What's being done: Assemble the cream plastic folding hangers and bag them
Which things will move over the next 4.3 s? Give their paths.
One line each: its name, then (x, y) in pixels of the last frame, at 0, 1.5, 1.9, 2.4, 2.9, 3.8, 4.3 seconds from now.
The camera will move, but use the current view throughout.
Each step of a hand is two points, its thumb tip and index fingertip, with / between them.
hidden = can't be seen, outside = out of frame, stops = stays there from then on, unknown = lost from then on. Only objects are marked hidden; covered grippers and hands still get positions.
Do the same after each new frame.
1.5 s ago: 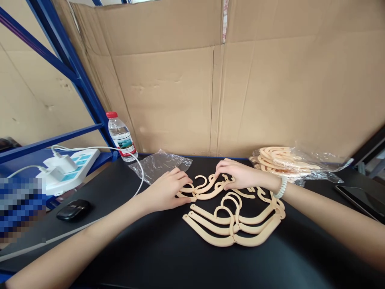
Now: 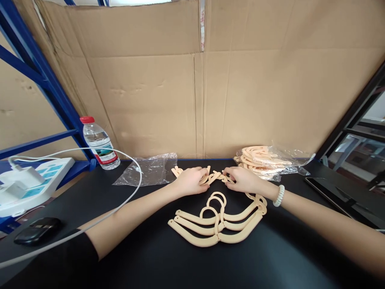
cream folding hanger: (204, 178) (195, 177) stops
cream folding hanger: (209, 181) (195, 180) stops
cream folding hanger: (219, 227) (228, 207) (228, 205) (230, 209) (244, 206) (223, 209) (229, 207)
cream folding hanger: (218, 238) (229, 211) (231, 210) (232, 212) (230, 222) stops
cream folding hanger: (221, 217) (228, 200) (227, 199) (228, 200) (226, 197) stops
cream hanger end piece: hidden hidden hidden (234, 178) (199, 203) (198, 212) (190, 202)
left hand: (209, 185)/(206, 178) (202, 212)/(208, 200) (199, 214)/(204, 207) (201, 216)/(205, 204) (206, 204)/(209, 207) (208, 212)/(201, 212) (204, 207)/(203, 207)
right hand: (227, 182)/(224, 178) (266, 200)/(262, 200) (265, 190)/(248, 183) (239, 179)/(238, 182) (208, 215)/(217, 225) (216, 214)/(210, 208) (217, 207)/(216, 208)

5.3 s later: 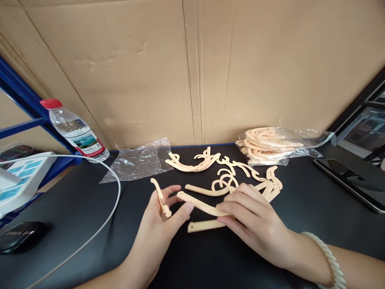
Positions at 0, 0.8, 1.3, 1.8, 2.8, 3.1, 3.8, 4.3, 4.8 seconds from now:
cream folding hanger: (232, 210) (214, 191) (220, 190) (208, 215) (206, 194) (226, 208) (239, 189) (241, 201) (264, 196)
cream hanger end piece: (161, 197) (149, 177) (169, 195) (158, 193) (158, 196) (177, 204) (166, 183) (176, 189) (193, 212)
left hand: (192, 200)/(178, 192) (168, 176)/(168, 173) (184, 195)/(186, 194) (191, 193)/(171, 208) (190, 187)/(170, 203) (208, 200)/(188, 214) (184, 196)/(175, 192) (194, 195)/(189, 198) (213, 209)/(207, 216)
right hand: (225, 216)/(218, 213) (247, 215)/(237, 198) (277, 189)/(279, 201) unknown

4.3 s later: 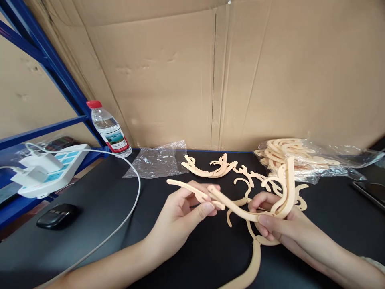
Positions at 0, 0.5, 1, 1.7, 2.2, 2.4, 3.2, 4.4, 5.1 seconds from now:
cream folding hanger: (265, 217) (295, 216) (308, 219) (327, 226) (322, 210) (309, 201) (310, 194) (261, 187) (250, 197)
cream hanger end piece: (197, 193) (211, 220) (202, 206) (206, 210) (209, 215) (213, 218) (208, 224) (182, 185) (199, 197)
left hand: (215, 203)/(210, 205) (233, 221)/(227, 227) (225, 213)/(221, 217) (234, 224)/(230, 231) (240, 231)/(240, 238) (244, 238)/(240, 243) (237, 228)/(243, 238) (211, 195)/(205, 217) (213, 232)/(207, 182)
right hand: (255, 214)/(255, 212) (254, 220)/(247, 211) (248, 220)/(236, 211) (248, 237)/(246, 222) (248, 237)/(245, 226) (246, 240)/(243, 228) (246, 227)/(242, 220) (274, 178)/(262, 182) (268, 185)/(264, 191)

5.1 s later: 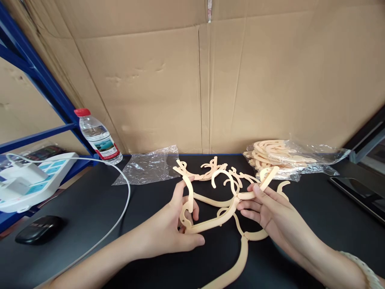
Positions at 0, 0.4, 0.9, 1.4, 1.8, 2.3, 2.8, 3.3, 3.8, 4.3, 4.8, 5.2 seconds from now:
cream folding hanger: (237, 197) (239, 196) (227, 201) (208, 175) (209, 186) stops
cream folding hanger: (244, 236) (244, 236) (244, 236) (244, 236) (244, 236) (244, 236) (258, 257) (259, 236) (259, 238) (282, 265) (276, 252) (279, 262)
cream folding hanger: (233, 202) (233, 202) (233, 202) (233, 202) (233, 202) (233, 202) (233, 202) (233, 202) (233, 202) (246, 221) (241, 214) (240, 213)
cream hanger end piece: (189, 201) (202, 206) (193, 191) (184, 169) (184, 174) (187, 182) stops
cream hanger end piece: hidden hidden hidden hidden hidden (253, 184) (253, 184) (253, 184) (253, 184) (253, 184) (254, 182) (242, 224)
left hand: (201, 234)/(196, 186) (200, 215)/(204, 209) (194, 193)/(192, 184) (182, 167)/(178, 165) (181, 173)/(182, 172) (221, 267)/(214, 235) (216, 253)/(232, 260) (223, 237)/(236, 240) (221, 244)/(235, 222) (222, 245)/(236, 243) (223, 240)/(230, 242) (210, 215)/(219, 206)
right hand: (250, 185)/(249, 191) (254, 181)/(250, 188) (246, 185)/(243, 192) (227, 161)/(228, 160) (217, 159)/(216, 158) (257, 193)/(254, 194) (278, 191)/(270, 192) (258, 185)/(268, 191) (263, 182)/(261, 186) (263, 198)/(261, 197) (265, 185)/(263, 189) (238, 241)/(246, 237)

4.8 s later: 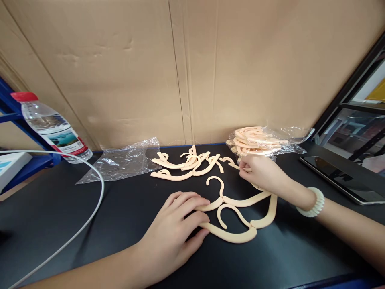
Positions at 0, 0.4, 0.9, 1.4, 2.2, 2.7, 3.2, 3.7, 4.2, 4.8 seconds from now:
cream folding hanger: (253, 227) (254, 235) (244, 237) (248, 229) (253, 208) (253, 201) (249, 200) (249, 204) (249, 207) (253, 207)
cream hanger end piece: (232, 164) (212, 199) (171, 196) (166, 201) (168, 206) (169, 211) (173, 210) (174, 206) (175, 204) (172, 207)
left hand: (203, 226)/(210, 226) (188, 201)/(195, 189) (188, 197)/(185, 200) (183, 194)/(173, 211) (195, 211)/(193, 212) (202, 222)/(199, 221) (204, 220)/(201, 218) (203, 223)/(200, 223) (206, 219)/(200, 226) (205, 217)/(199, 226)
right hand: (245, 169)/(243, 173) (215, 222)/(224, 217) (215, 222)/(224, 232) (221, 223)/(222, 232) (219, 219)/(210, 222) (224, 215)/(213, 220) (211, 218)/(208, 229) (210, 223)/(205, 226) (209, 224)/(207, 234) (212, 222)/(205, 234)

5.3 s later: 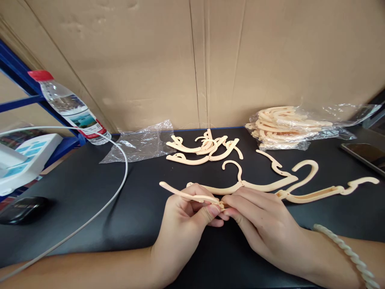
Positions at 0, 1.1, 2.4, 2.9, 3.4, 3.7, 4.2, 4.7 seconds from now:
cream folding hanger: (282, 195) (283, 196) (252, 187) (248, 197) (243, 223) (235, 184) (222, 162) (234, 167)
cream hanger end piece: (193, 197) (198, 204) (165, 177) (169, 163) (207, 188) (194, 167) (184, 157) (197, 162)
left hand: (227, 204)/(223, 209) (223, 206)/(225, 210) (195, 183)/(193, 179) (184, 180)/(186, 164) (180, 175)/(191, 173) (169, 167)/(177, 167) (170, 162)/(170, 162) (186, 180)/(198, 163)
right hand: (231, 207)/(224, 215) (233, 211)/(231, 222) (318, 182)/(299, 166) (316, 203)/(310, 188) unknown

